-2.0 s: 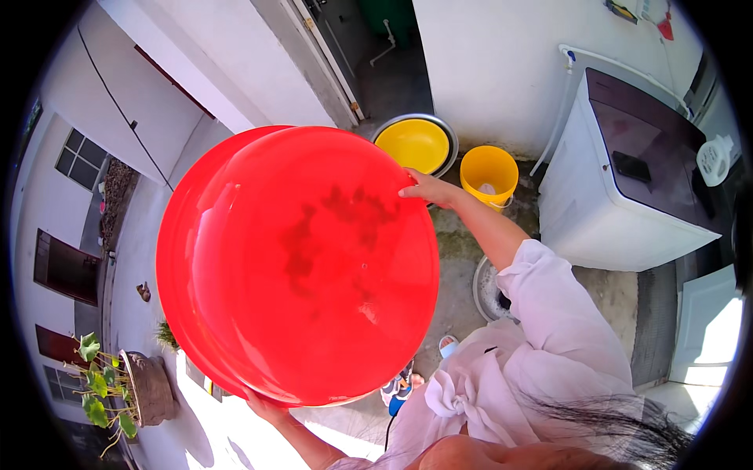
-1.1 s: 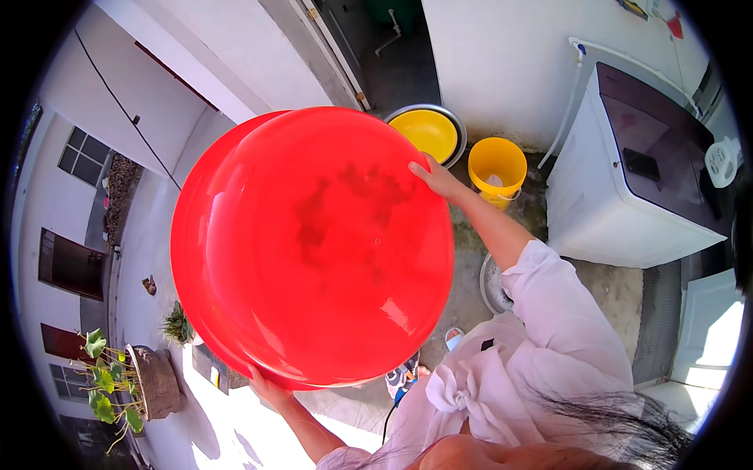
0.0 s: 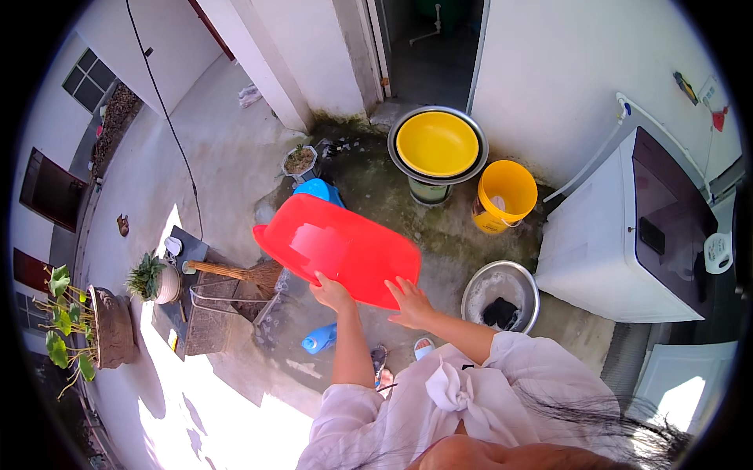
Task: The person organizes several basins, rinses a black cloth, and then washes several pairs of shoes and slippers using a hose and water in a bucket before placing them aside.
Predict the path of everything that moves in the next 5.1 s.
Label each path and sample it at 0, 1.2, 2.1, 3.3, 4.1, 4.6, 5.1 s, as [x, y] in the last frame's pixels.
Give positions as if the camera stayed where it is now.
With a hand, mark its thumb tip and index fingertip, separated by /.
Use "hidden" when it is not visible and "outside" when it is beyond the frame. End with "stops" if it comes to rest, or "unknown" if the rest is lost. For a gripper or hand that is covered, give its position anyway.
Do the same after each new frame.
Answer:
large red plastic basin: [339, 251] [351, 227] [285, 238] [301, 252] [301, 254] [299, 255] [247, 254]
yellow plastic basin: [437, 143] [437, 143] [437, 143] [437, 143] [390, 173] [406, 219] [301, 242]
nested steel basins: [438, 179] [438, 179] [438, 179] [438, 179] [373, 220] [393, 277] [303, 300]
left hand: [316, 273]/[317, 274] [348, 309]/[357, 312] [311, 310]/[314, 311] [314, 315]/[316, 313] [328, 309]/[339, 308] [316, 318]/[309, 325] [312, 321]/[318, 322]
right hand: [391, 320]/[390, 282] [417, 230]/[415, 228] [339, 210]/[344, 205] [382, 249]/[383, 250] [412, 204]/[417, 201] [443, 260]/[455, 251] [346, 256]/[348, 253]

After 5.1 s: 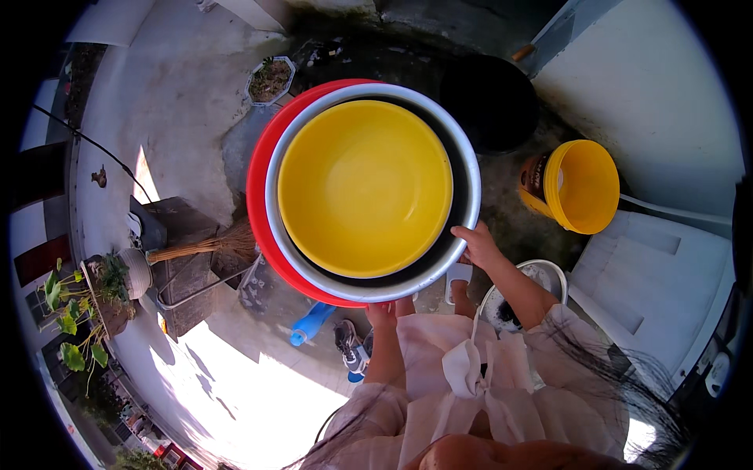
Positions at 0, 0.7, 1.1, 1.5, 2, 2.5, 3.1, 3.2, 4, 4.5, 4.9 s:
large red plastic basin: [261, 194] [356, 191] [357, 191] [352, 190] [309, 172] stops
yellow plastic basin: [365, 188] [342, 197] [344, 198] [350, 199] [452, 253] [480, 304] [437, 262] stops
nested steel basins: [378, 287] [325, 262] [473, 257] stops
black cloth: [506, 311] [506, 311] [506, 311] [506, 311] [506, 311] [506, 311] [513, 304] [516, 295] [516, 268] [538, 268] [545, 269]
left hand: [368, 292]/[372, 289] [360, 298]/[355, 294] [361, 301]/[361, 296] [363, 304]/[358, 295] [366, 315]/[360, 303] [437, 335]/[432, 323] [436, 302]/[433, 304] [469, 304]/[464, 298] [492, 281]/[486, 280] stops
right hand: [453, 232]/[450, 222] [392, 198]/[405, 179] [397, 183]/[402, 177] [395, 194]/[402, 190] [509, 302]/[510, 293] [503, 334]/[502, 331] [510, 307]/[521, 298] [505, 299]/[519, 289] [509, 268]/[518, 259] [541, 258]/[546, 254] [548, 254]/[553, 250]

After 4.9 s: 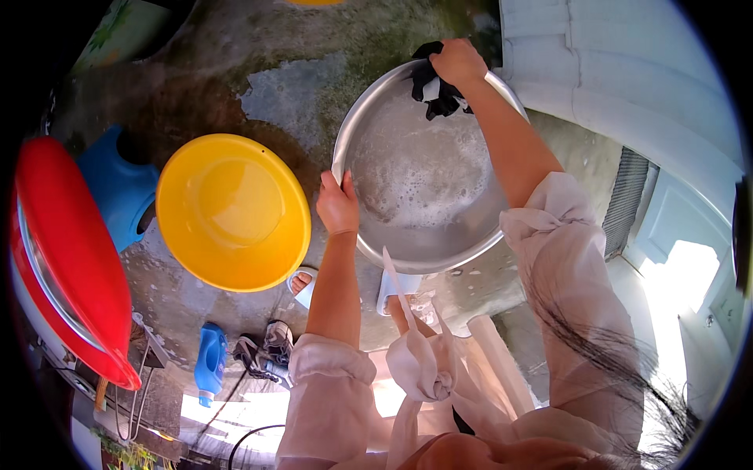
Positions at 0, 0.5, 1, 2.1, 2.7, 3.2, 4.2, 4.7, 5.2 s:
large steel basin: [429, 164] [434, 167] [434, 175] [435, 197] [435, 197] [430, 194] [440, 197] [433, 196] [431, 194]
black cloth: [437, 85] [413, 85] [399, 99] [391, 140] [496, 164] [481, 142] [433, 269] [462, 232] [392, 178]
left hand: [349, 172]/[335, 180] [350, 173]/[337, 180] [354, 212]/[340, 214] [353, 185]/[337, 191] [353, 187]/[335, 193] [350, 191]/[333, 197] [350, 204]/[336, 214] [347, 213]/[330, 221] [349, 213]/[331, 218]
right hand: [426, 56]/[433, 45] [410, 67]/[424, 57] [399, 97]/[404, 81] [390, 127]/[403, 113] [499, 146]/[515, 139] [490, 136]/[508, 125] [456, 268]/[449, 279] [447, 251]/[462, 221] [386, 192]/[384, 179]

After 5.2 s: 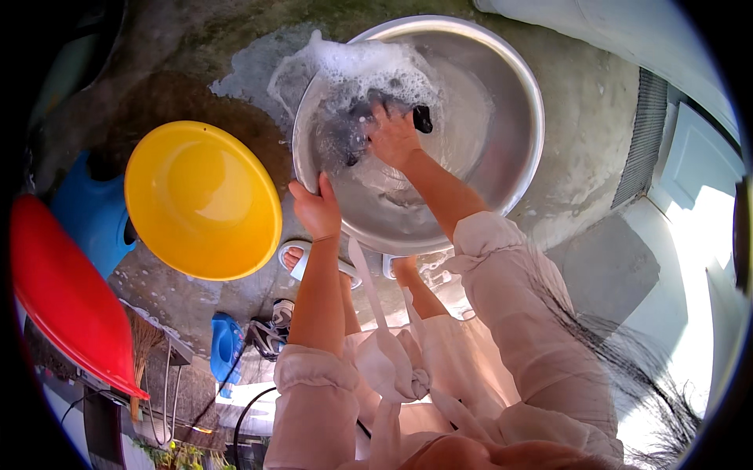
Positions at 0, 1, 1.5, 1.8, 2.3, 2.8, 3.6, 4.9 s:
large steel basin: [418, 135] [419, 135] [417, 132] [418, 135] [411, 158] [431, 210] [168, 322] [291, 401]
black cloth: [374, 125] [361, 67] [333, 119] [427, 166] [520, 178] [601, 234] outside [261, 182]
left hand: [324, 174]/[306, 183] [327, 173]/[307, 182] [326, 173]/[306, 182] [326, 175]/[304, 186] [312, 206]/[310, 219] [332, 257]/[335, 267] [324, 378]/[322, 327] [320, 456]/[326, 438]
right hand: [370, 142]/[365, 127] [350, 97]/[362, 68] [337, 147]/[336, 116] [444, 170]/[448, 154] [532, 176]/[537, 167] [624, 244]/[625, 204] outside [255, 189]/[261, 140]

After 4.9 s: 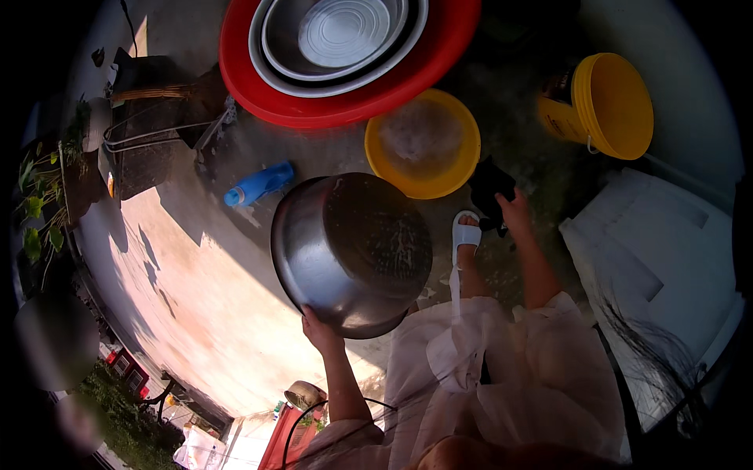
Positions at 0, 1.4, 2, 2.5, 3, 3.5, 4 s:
large steel basin: [352, 255] [334, 218] [348, 241] [340, 227] [370, 242] [359, 250] [346, 244]
black cloth: [491, 193] [420, 134] [319, 189] [359, 245] [344, 207] [354, 247] [336, 226]
left hand: [303, 307]/[316, 301] [283, 248]/[299, 251] [311, 248]/[322, 247] [319, 246]/[331, 245] [372, 273]/[374, 272] [315, 219]/[323, 224] [327, 252]/[331, 248]
right hand: [495, 195]/[502, 186] [429, 150]/[432, 137] [318, 213]/[314, 194] [362, 277]/[352, 265] [343, 225]/[343, 212] [362, 266]/[358, 256] [338, 247]/[329, 224]

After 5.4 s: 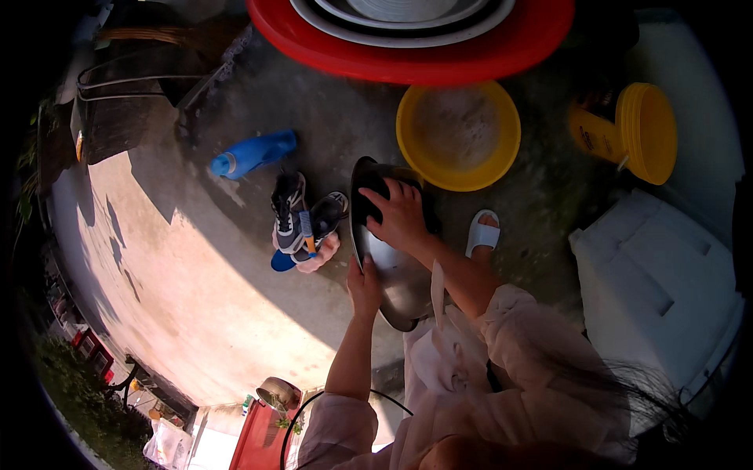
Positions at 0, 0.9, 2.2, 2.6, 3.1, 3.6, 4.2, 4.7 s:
large steel basin: [394, 247] [396, 258] [385, 263] [392, 255] [370, 235] stops
black cloth: [379, 193] [367, 204] [436, 207] [413, 224] [480, 120] [429, 201] [418, 186] [395, 156]
left hand: [365, 257]/[368, 252] [346, 212]/[351, 208] [319, 290]/[322, 285] [331, 280]/[331, 272] [309, 276]/[302, 269] [306, 274]/[304, 269] [319, 280]/[320, 277] [321, 275]/[322, 274]
right hand: [371, 220]/[364, 191] [384, 226]/[377, 211] [437, 199]/[432, 209] [413, 244]/[409, 227] [473, 141]/[473, 123] [446, 226]/[437, 206] [418, 211]/[421, 193] [389, 183]/[390, 167]

